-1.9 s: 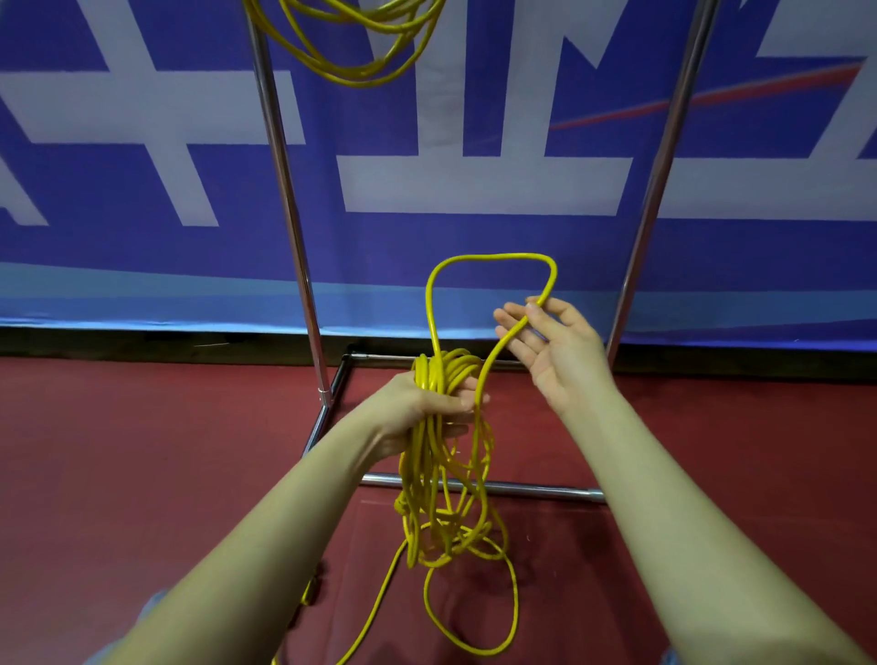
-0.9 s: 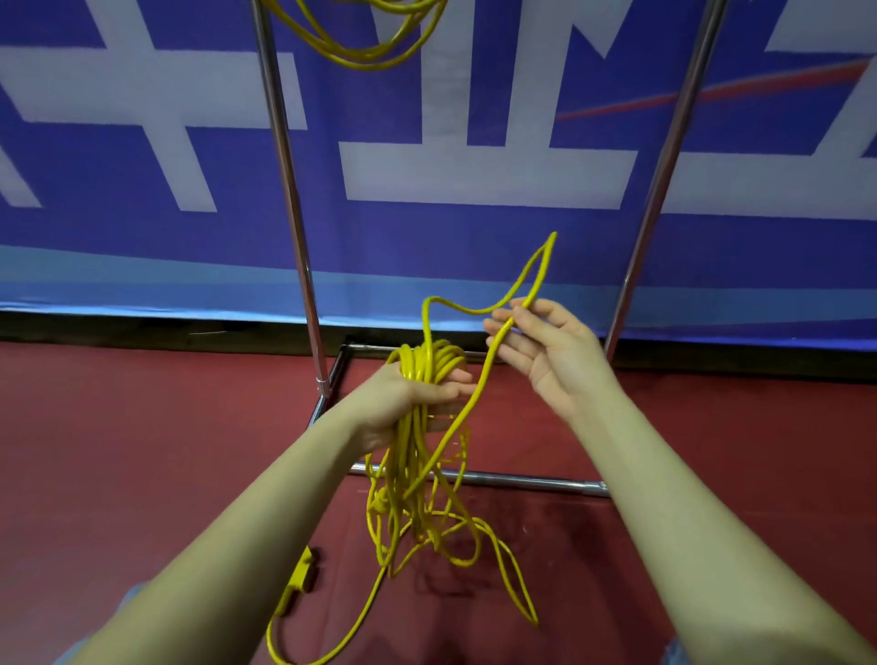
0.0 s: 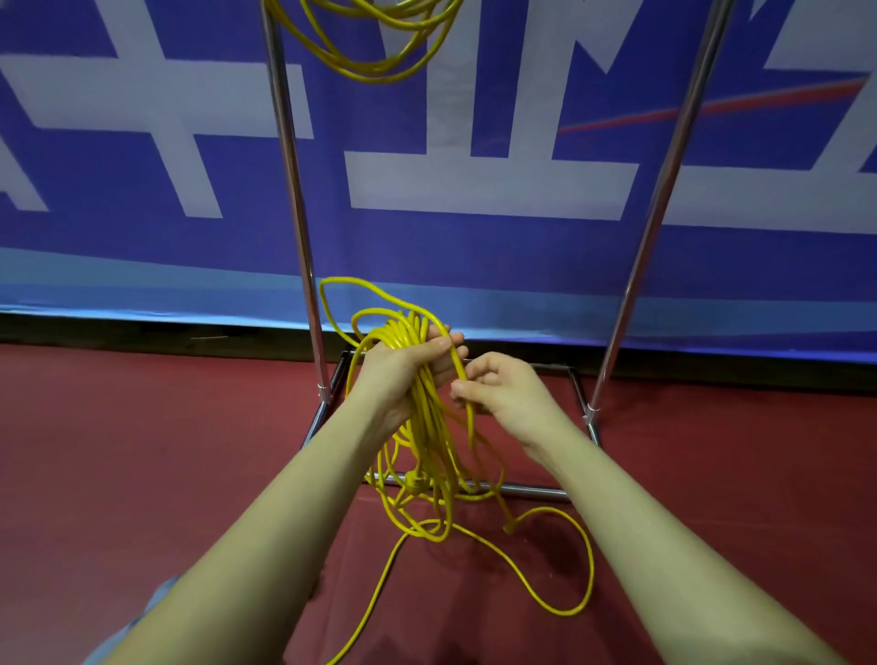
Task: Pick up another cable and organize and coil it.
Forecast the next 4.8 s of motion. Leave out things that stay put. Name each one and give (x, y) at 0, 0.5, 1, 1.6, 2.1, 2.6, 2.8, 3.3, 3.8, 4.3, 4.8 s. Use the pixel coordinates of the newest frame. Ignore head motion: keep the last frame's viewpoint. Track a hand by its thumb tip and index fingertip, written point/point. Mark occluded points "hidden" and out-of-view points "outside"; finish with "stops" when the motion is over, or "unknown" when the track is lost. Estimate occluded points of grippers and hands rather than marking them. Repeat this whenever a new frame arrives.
yellow extension cord: (422, 418) (388, 436) (396, 437) (390, 432) (395, 457) (404, 443) (387, 445) (421, 472) (386, 449) (435, 437) (391, 448)
left hand: (450, 341)/(448, 333) (414, 339)/(423, 347) (417, 339)/(428, 347) (407, 333)/(419, 337) (441, 376)/(435, 388) (422, 356)/(422, 370) (427, 365)/(428, 381) (442, 375)/(437, 394) (423, 357)/(424, 380) (437, 346)/(424, 373) (446, 374)/(440, 378)
right hand: (453, 387)/(463, 380) (540, 361)/(538, 364) (538, 350)/(529, 354) (534, 391)/(528, 394) (456, 434)/(462, 422) (500, 377)/(506, 379) (477, 406)/(479, 404) (465, 402)/(473, 402) (474, 381)/(478, 380) (491, 394)/(492, 394) (534, 313)/(517, 311)

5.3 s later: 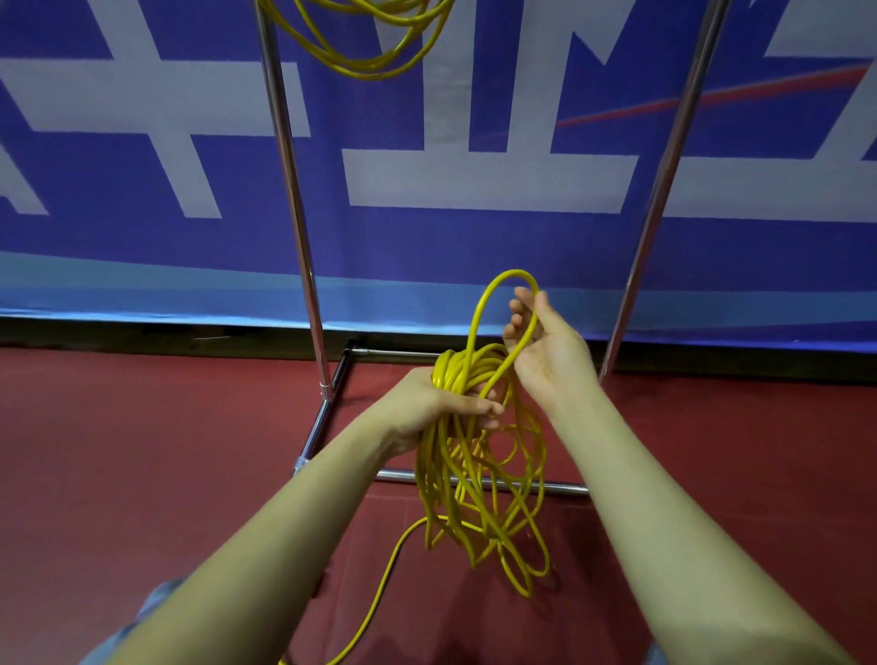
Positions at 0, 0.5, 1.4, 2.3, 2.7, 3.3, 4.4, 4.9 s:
yellow extension cord: (466, 452) (434, 400) (452, 442) (422, 412) (400, 420) (405, 429) (406, 448) (415, 434)
left hand: (488, 411)/(492, 398) (450, 331)/(450, 320) (483, 391)/(491, 375) (430, 326)/(434, 317) (415, 331)/(421, 328) (428, 346)/(433, 350) (440, 372)/(445, 384) (425, 347)/(418, 367)
right hand: (533, 295)/(517, 294) (464, 394)/(447, 398) (545, 280)/(539, 278) (473, 350)/(467, 344) (518, 340)/(514, 334) (478, 420)/(474, 428) (446, 407)/(454, 402) (486, 377)/(489, 387)

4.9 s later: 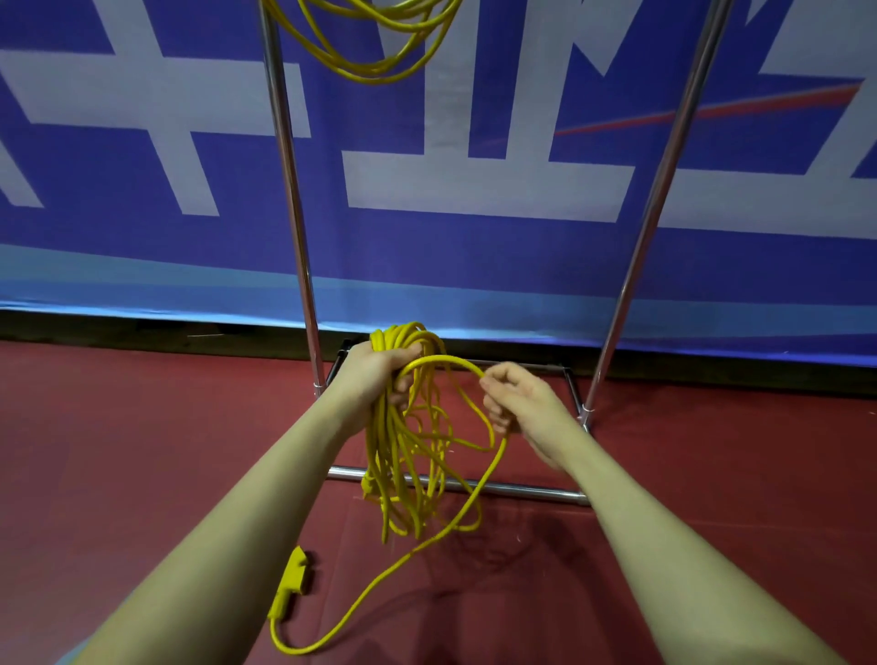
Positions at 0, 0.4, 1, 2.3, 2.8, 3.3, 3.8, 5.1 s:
yellow extension cord: (408, 436) (390, 447) (391, 437) (386, 439) (451, 450) (449, 428) (428, 416) (453, 447)
left hand: (421, 350)/(413, 370) (428, 368)/(425, 388) (416, 351)/(417, 368) (434, 369)/(433, 372) (486, 423)/(488, 406) (474, 372)/(470, 359) (441, 333)/(438, 327) (481, 398)/(476, 385)
right hand: (481, 381)/(483, 391) (435, 396)/(447, 399) (468, 391)/(480, 400) (502, 312)/(487, 313) (514, 292)/(502, 295) (512, 344)/(504, 347) (499, 358)/(494, 367) (536, 303)/(521, 297)

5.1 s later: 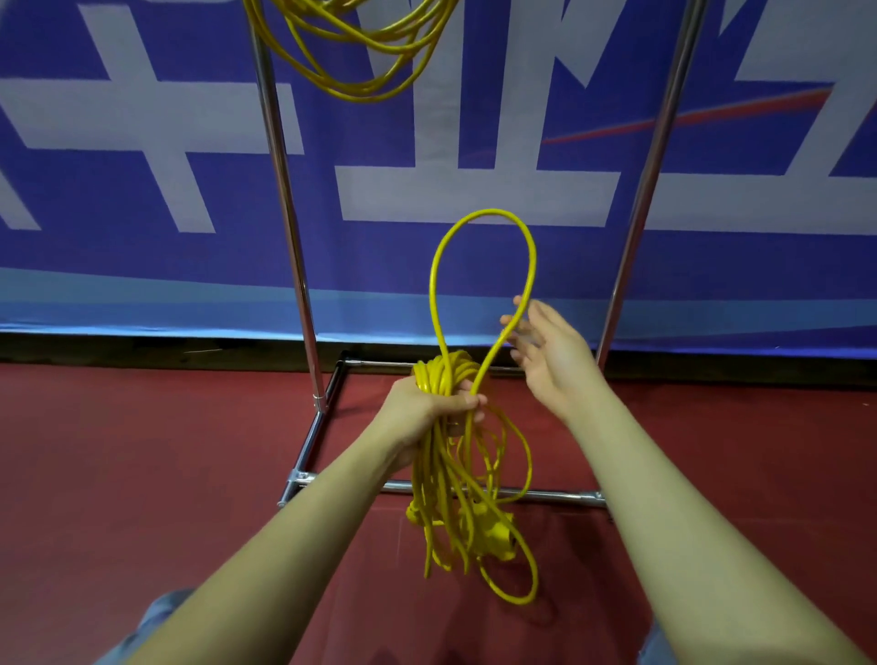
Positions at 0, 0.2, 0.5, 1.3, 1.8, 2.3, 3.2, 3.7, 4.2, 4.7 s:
yellow extension cord: (452, 452) (435, 426) (422, 417) (364, 451) (416, 472) (431, 430) (385, 453) (411, 481) (409, 484) (422, 468)
left hand: (478, 403)/(472, 390) (453, 357)/(447, 347) (434, 335)/(430, 332) (404, 364)/(389, 380) (451, 425)/(453, 416) (449, 365)/(451, 357) (432, 374)/(437, 380) (457, 433)/(439, 430) (437, 430)/(432, 425) (424, 434)/(407, 412)
right hand: (528, 309)/(514, 304) (484, 381)/(476, 381) (447, 393)/(452, 402) (498, 416)/(489, 425) (464, 410)/(475, 387) (471, 403)/(476, 409) (461, 405)/(449, 379) (476, 422)/(455, 348) (449, 449)/(439, 402) (463, 403)/(452, 379)

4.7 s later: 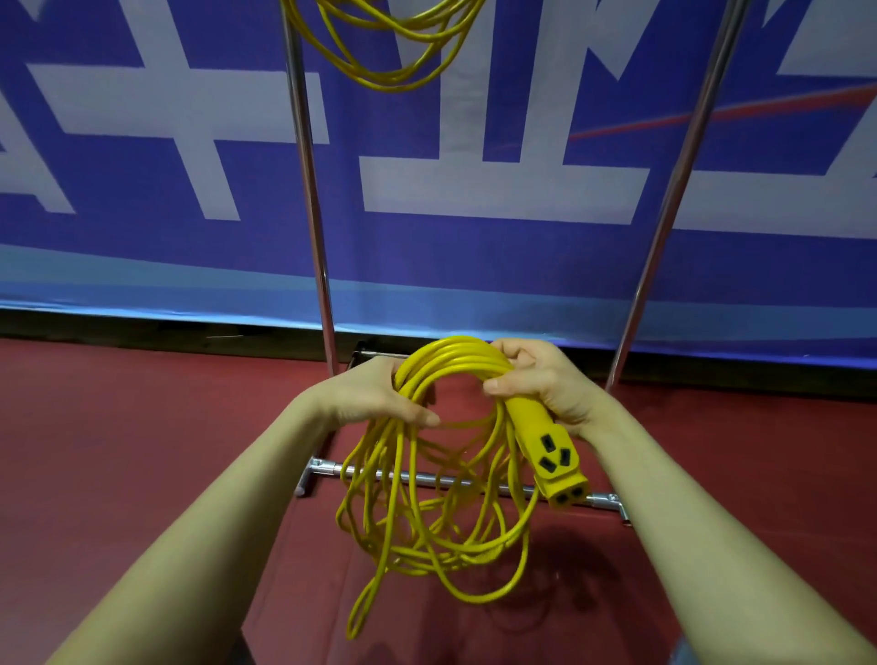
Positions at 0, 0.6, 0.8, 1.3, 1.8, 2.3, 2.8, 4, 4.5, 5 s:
yellow extension cord: (438, 459) (424, 435) (419, 436) (411, 447) (422, 442) (435, 433) (427, 449) (487, 374) (483, 373) (495, 381)
left hand: (442, 425)/(425, 403) (443, 373)/(424, 360) (452, 379)/(433, 359) (442, 392)/(433, 356) (440, 421)/(442, 376) (440, 388)/(435, 378) (447, 384)/(438, 374) (488, 418)/(496, 399) (482, 410)/(473, 388) (467, 444)/(462, 411)
right hand: (482, 397)/(471, 373) (502, 399)/(496, 368) (489, 406)/(483, 360) (460, 402)/(469, 387) (460, 390)/(463, 390) (483, 389)/(491, 382) (472, 403)/(477, 386) (572, 272)/(554, 303) (573, 268)/(549, 304) (600, 262)/(579, 295)

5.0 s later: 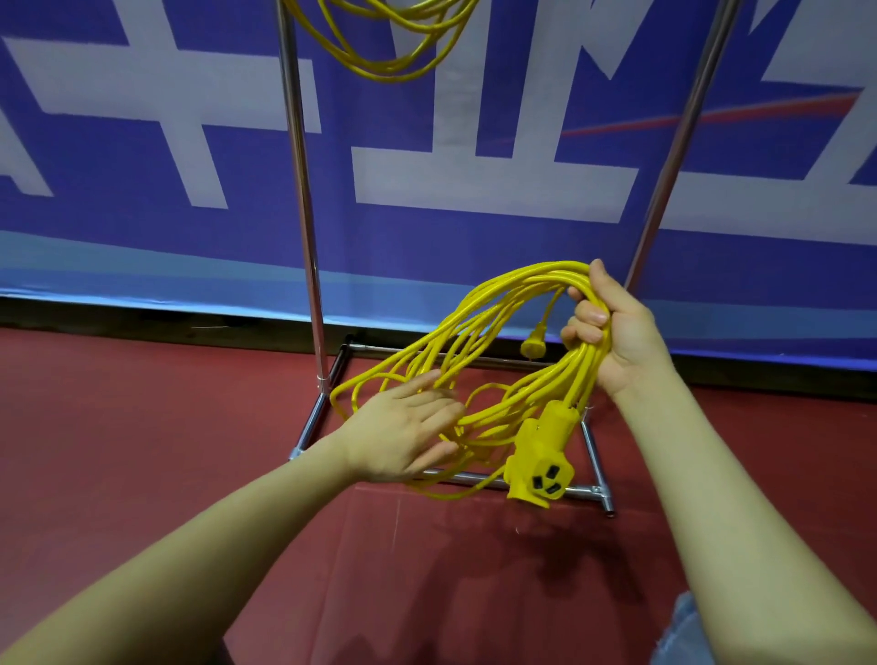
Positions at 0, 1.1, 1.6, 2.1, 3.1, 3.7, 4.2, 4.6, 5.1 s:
yellow extension cord: (486, 373) (477, 408) (454, 430) (455, 435) (477, 410) (457, 399) (456, 404) (467, 399) (475, 386)
left hand: (457, 434)/(453, 403) (463, 380)/(436, 305) (435, 375)/(443, 371) (434, 419)/(437, 395) (442, 404)/(451, 401) (421, 353)/(401, 352) (411, 362)/(396, 353) (415, 361)/(412, 339) (410, 343)/(404, 341)
right hand: (591, 257)/(570, 289) (497, 309)/(505, 330) (493, 356)/(514, 347) (511, 341)/(526, 342) (569, 306)/(581, 308) (546, 337)/(558, 343) (552, 357)/(559, 351) (563, 348)/(566, 350) (577, 323)/(580, 338)

